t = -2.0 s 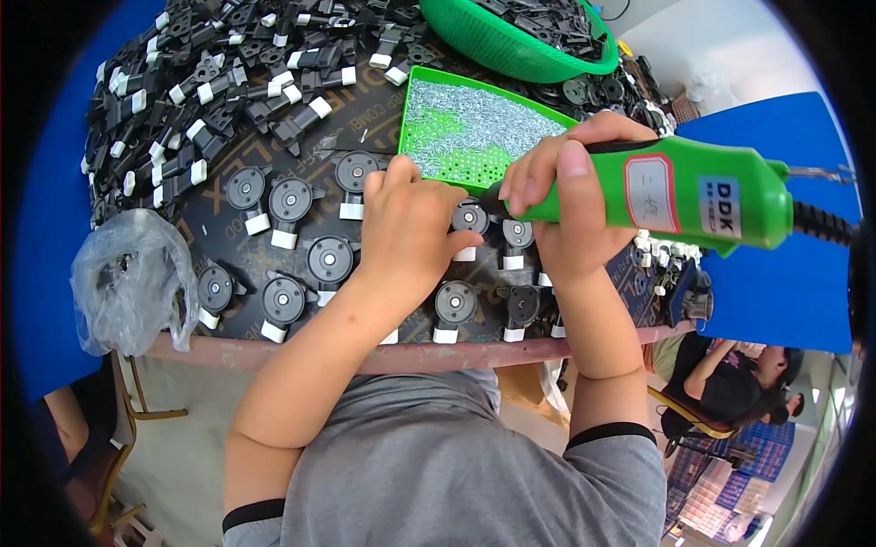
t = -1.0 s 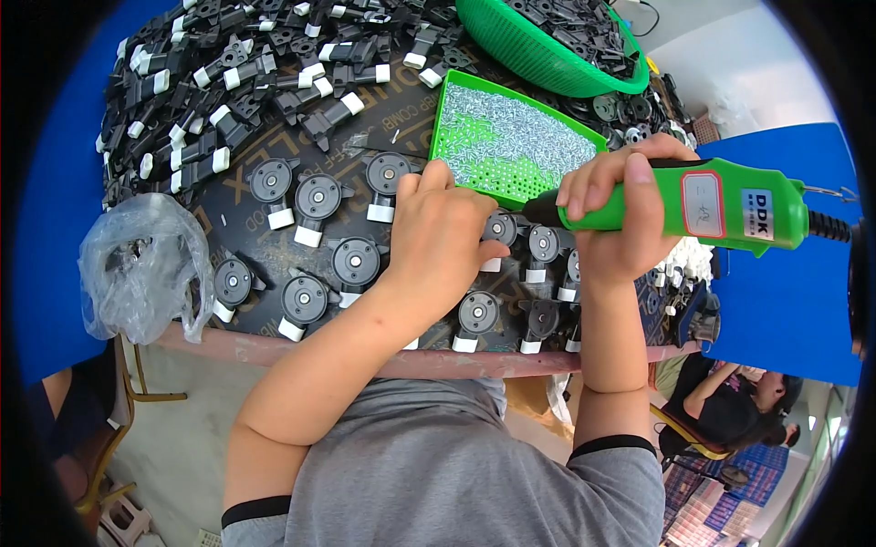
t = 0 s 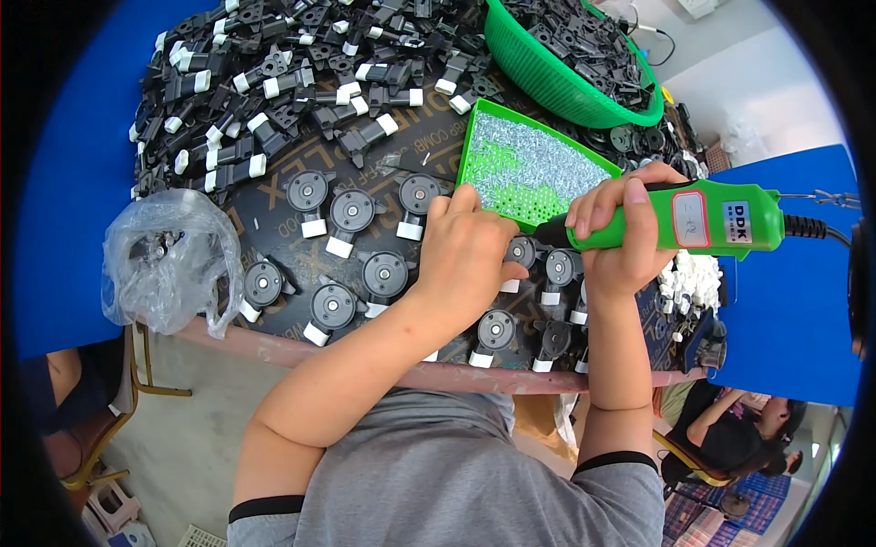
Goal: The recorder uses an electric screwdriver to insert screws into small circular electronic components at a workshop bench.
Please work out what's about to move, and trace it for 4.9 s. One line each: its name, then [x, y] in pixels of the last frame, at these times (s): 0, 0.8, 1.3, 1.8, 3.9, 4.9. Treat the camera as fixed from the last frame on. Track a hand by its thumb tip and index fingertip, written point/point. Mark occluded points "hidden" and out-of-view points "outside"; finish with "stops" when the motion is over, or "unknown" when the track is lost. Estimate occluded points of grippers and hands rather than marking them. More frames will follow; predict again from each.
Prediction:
green electric screwdriver: [678, 220] [679, 218] [735, 286] [711, 282] [680, 214] [661, 198]

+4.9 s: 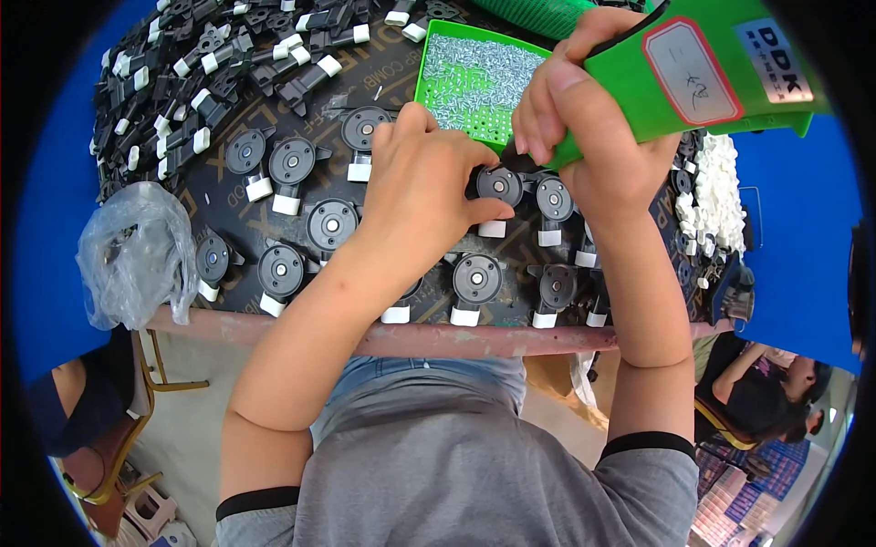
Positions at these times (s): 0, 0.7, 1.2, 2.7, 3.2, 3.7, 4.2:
green electric screwdriver: [671, 82] [732, 128] [718, 130] [758, 235] [788, 213] [726, 145] [727, 154]
left hand: [496, 210]/[487, 164] [485, 210]/[478, 158] [475, 188]/[474, 159] [585, 241]/[593, 203] [579, 248]/[591, 208] [579, 252]/[581, 207] [580, 253]/[582, 207]
right hand: [547, 70]/[579, 43] [670, 90]/[686, 71] [656, 92]/[672, 78] [715, 185]/[724, 176] [741, 152]/[750, 141] [677, 104]/[687, 94] [678, 110]/[689, 100]

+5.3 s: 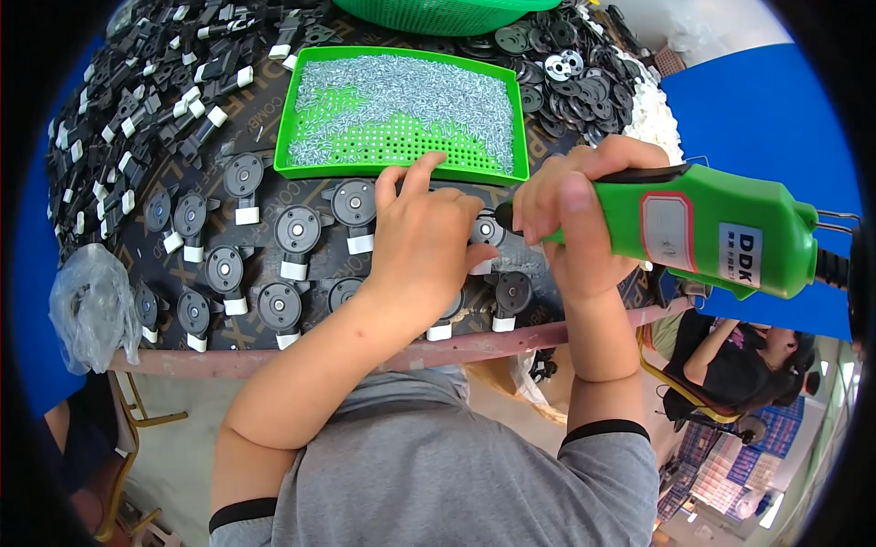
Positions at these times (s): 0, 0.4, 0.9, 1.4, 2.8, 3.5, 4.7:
green electric screwdriver: [664, 223] [717, 281] [733, 316] [727, 310] [651, 123] [679, 147] [671, 249]
right hand: [546, 175]/[581, 156] [718, 258]/[729, 203] [751, 311]/[766, 262] [753, 309]/[764, 265] [569, 82]/[592, 66] [610, 99]/[639, 73] [551, 229]/[593, 199]

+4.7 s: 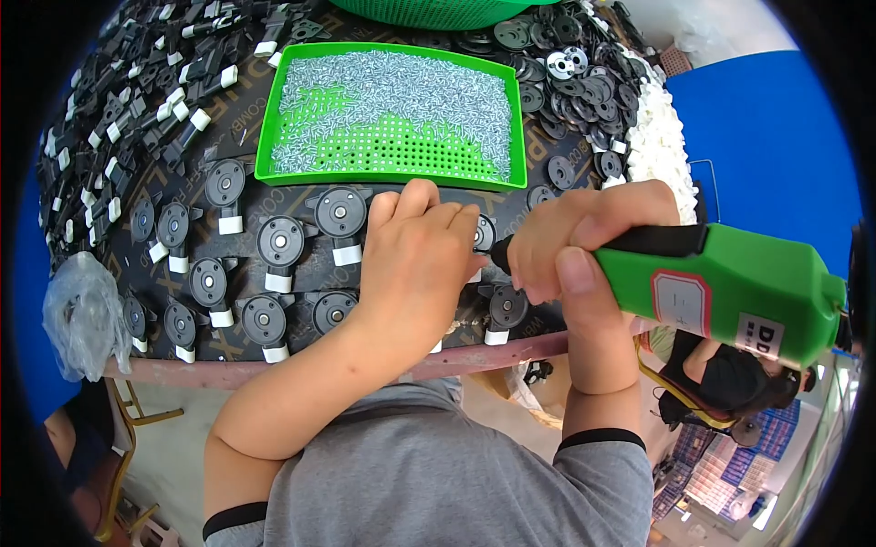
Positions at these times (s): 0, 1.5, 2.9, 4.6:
green electric screwdriver: [677, 283] [645, 441] [640, 420] [636, 440]
left hand: [471, 262]/[467, 235] [438, 344]/[425, 285] [443, 327]/[430, 282] [441, 330]/[424, 288]
right hand: [547, 256]/[596, 221] [586, 409]/[634, 364] [579, 370]/[620, 323] [584, 413]/[635, 351]

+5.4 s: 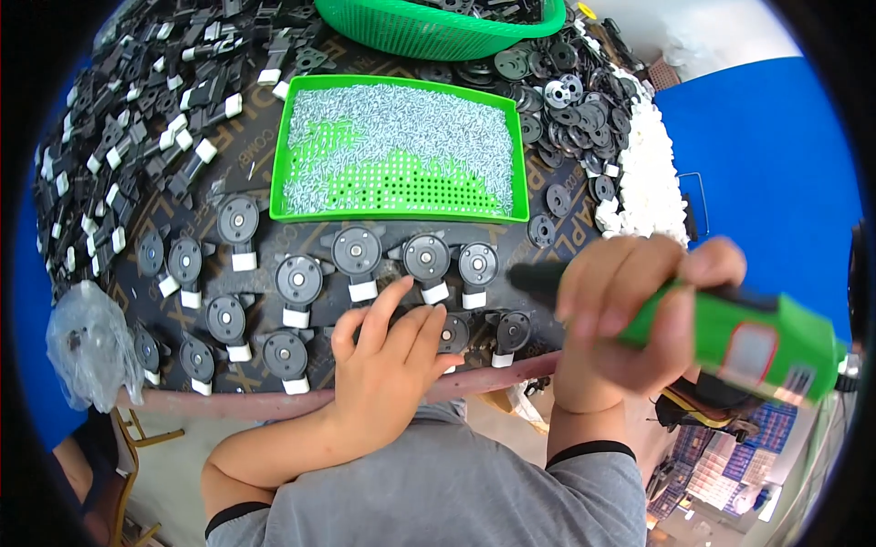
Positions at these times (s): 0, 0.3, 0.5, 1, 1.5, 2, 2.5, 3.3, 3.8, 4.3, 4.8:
green electric screwdriver: [698, 328] [655, 193] [651, 195] [635, 204] [704, 287] [610, 432] [610, 417] [714, 351] [711, 261] [702, 261] [703, 253]
left hand: [451, 360]/[436, 315] [455, 365]/[435, 315] [454, 375]/[437, 324] [455, 363]/[437, 319] [451, 363]/[439, 314] [447, 358]/[443, 312] [447, 361]/[439, 313] [334, 258]/[347, 243] [346, 177]/[370, 144] [387, 171]/[406, 144] [430, 213]/[459, 216]
right hand: [674, 303]/[681, 256] [586, 151]/[610, 128] [578, 162]/[601, 142] [560, 171]/[587, 149] [713, 268]/[714, 205] [535, 439]/[579, 387] [556, 442]/[603, 395] [712, 356]/[735, 302] [711, 241]/[722, 213] [707, 264]/[724, 229] [689, 236]/[702, 215]

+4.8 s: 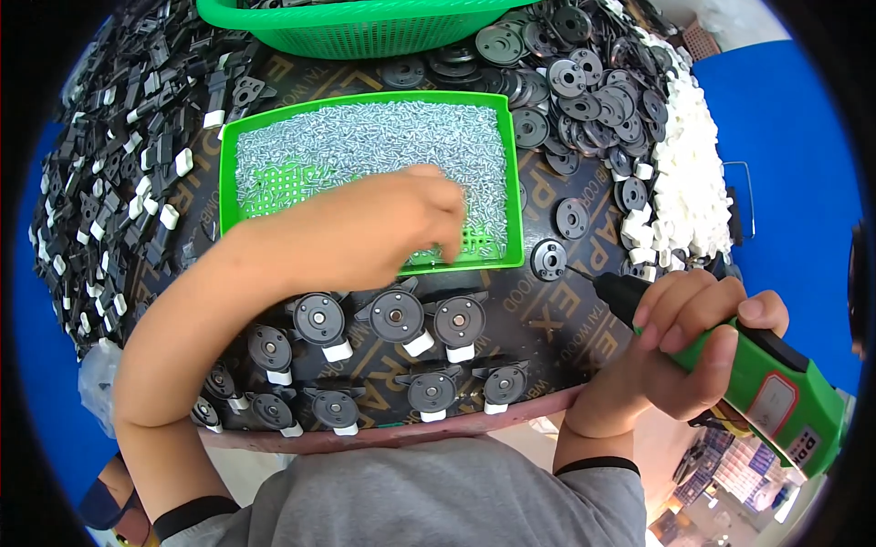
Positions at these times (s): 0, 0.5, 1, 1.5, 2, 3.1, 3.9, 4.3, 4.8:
green electric screwdriver: [739, 372] [743, 376] [737, 361] [735, 368] [737, 365] [714, 366] [676, 332] [675, 333] outside
left hand: [408, 253]/[441, 255] [347, 337]/[381, 249] [378, 306]/[417, 212] [410, 329]/[449, 241] [389, 330]/[424, 238] [413, 318]/[443, 236] [420, 322]/[435, 244] [323, 366]/[332, 333] [495, 417]/[500, 368]
right hand: [726, 348]/[756, 302] [732, 350]/[766, 303] [724, 328]/[747, 282] [711, 330]/[741, 283] [713, 310]/[744, 270] [700, 326]/[738, 216] [554, 271]/[627, 222] [556, 271]/[623, 220] outside/[683, 541]

